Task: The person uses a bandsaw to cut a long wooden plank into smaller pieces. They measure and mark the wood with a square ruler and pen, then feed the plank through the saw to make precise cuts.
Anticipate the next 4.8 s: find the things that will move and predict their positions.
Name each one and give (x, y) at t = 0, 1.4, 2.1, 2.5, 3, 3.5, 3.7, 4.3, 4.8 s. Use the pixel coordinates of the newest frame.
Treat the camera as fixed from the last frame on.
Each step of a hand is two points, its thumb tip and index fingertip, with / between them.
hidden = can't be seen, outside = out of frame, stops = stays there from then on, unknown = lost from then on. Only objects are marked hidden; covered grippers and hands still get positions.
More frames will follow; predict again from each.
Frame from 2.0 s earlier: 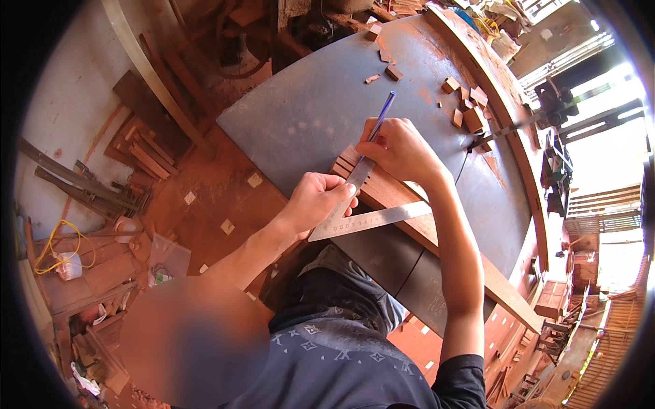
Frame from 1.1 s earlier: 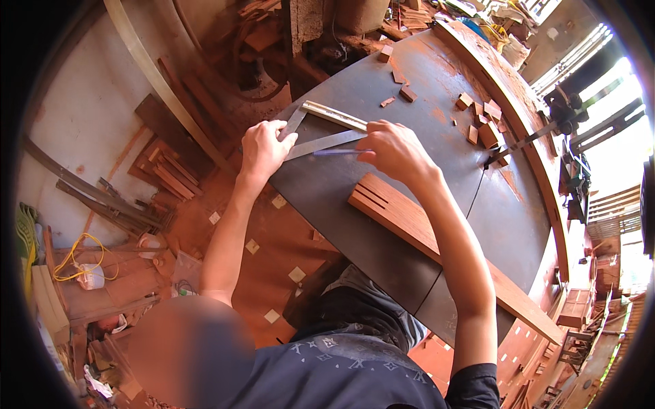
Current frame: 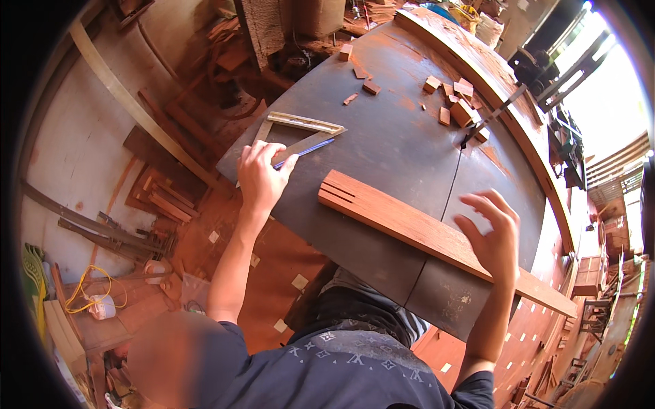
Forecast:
long slotted wooden plank: (435, 237) (510, 216) (509, 204) stops
left hand: (297, 159)/(287, 154) (494, 211)/(499, 184) (494, 202)/(500, 173) stops
right hand: (463, 216)/(468, 198) (558, 257)/(552, 247) (555, 250)/(552, 243) stops

